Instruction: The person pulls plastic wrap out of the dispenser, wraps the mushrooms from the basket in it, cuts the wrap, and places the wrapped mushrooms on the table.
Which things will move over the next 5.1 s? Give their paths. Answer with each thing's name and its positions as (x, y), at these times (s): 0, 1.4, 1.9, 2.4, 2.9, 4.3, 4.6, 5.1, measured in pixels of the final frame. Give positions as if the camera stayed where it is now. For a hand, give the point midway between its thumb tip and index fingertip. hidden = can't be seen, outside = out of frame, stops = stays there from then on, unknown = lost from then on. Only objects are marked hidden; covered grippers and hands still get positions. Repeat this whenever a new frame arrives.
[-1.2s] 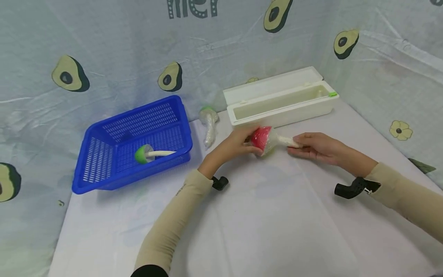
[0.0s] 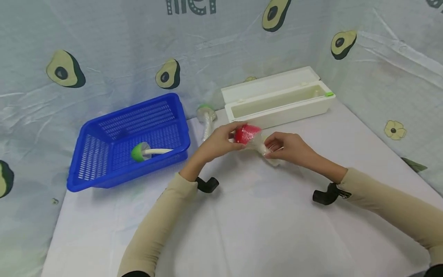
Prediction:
red-capped mushroom in plastic wrap: (253, 139) (218, 126) (217, 122) (220, 128) (214, 123) (206, 117) stops
left hand: (243, 134) (216, 116) (213, 113) (214, 121) (208, 116) (247, 115) (251, 111) (261, 107)
right hand: (262, 152) (214, 143) (212, 142) (213, 152) (211, 143) (297, 99) (300, 102) (297, 95)

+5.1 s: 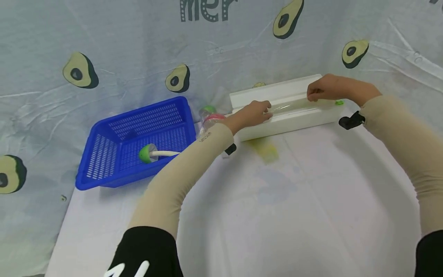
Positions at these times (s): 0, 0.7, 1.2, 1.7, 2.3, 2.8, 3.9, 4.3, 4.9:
clear plastic wrap sheet: (289, 106) (289, 104) (281, 106) (282, 109) (287, 104) (286, 98) (289, 95) (292, 85) (292, 79)
left hand: (269, 112) (255, 109) (253, 109) (248, 110) (246, 109) (243, 101) (245, 91) (246, 76) (239, 70)
right hand: (306, 101) (308, 94) (302, 104) (312, 107) (322, 95) (320, 85) (331, 75) (344, 60) (350, 35)

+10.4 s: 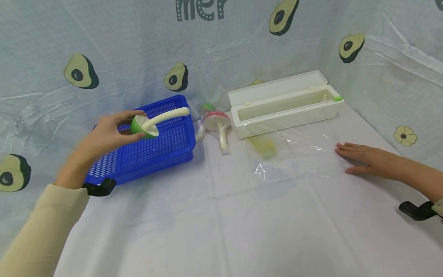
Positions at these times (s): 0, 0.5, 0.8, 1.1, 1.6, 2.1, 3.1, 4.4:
green-capped mushroom with white stem: (151, 124) (164, 130) (172, 130) (177, 131) (195, 134) (220, 137) (289, 145) (282, 142)
clear plastic wrap sheet: (293, 155) (294, 155) (293, 155) (294, 155) (294, 155) (294, 155) (305, 153) (301, 152)
left hand: (144, 126) (156, 132) (164, 133) (171, 133) (188, 136) (215, 140) (284, 146) (260, 178)

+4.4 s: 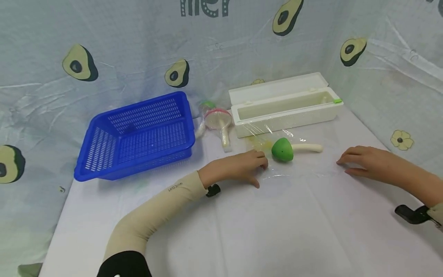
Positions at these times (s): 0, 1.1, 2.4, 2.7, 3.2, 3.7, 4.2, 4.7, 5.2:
green-capped mushroom with white stem: (289, 149) (289, 149) (291, 138) (290, 135) (289, 135) (290, 135) (289, 138) (291, 139) (296, 125)
clear plastic wrap sheet: (300, 153) (300, 132) (297, 135) (296, 132) (296, 132) (297, 132) (295, 133) (297, 132) (304, 119)
left hand: (259, 178) (258, 130) (277, 151) (279, 147) (275, 136) (272, 134) (276, 131) (280, 134) (286, 120)
right hand: (339, 169) (338, 127) (312, 142) (305, 139) (303, 138) (305, 138) (306, 139) (306, 137) (316, 121)

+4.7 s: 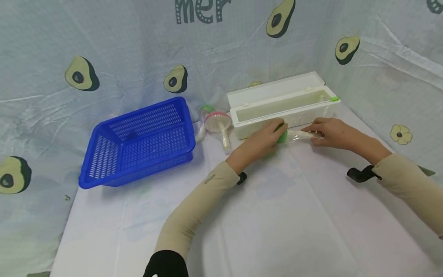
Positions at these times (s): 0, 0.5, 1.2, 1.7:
green-capped mushroom with white stem: (287, 135) (289, 121) (282, 96) (280, 68)
clear plastic wrap sheet: (296, 131) (301, 117) (294, 96) (293, 73)
left hand: (278, 133) (284, 119) (274, 97) (273, 68)
right hand: (305, 135) (313, 118) (307, 93) (307, 64)

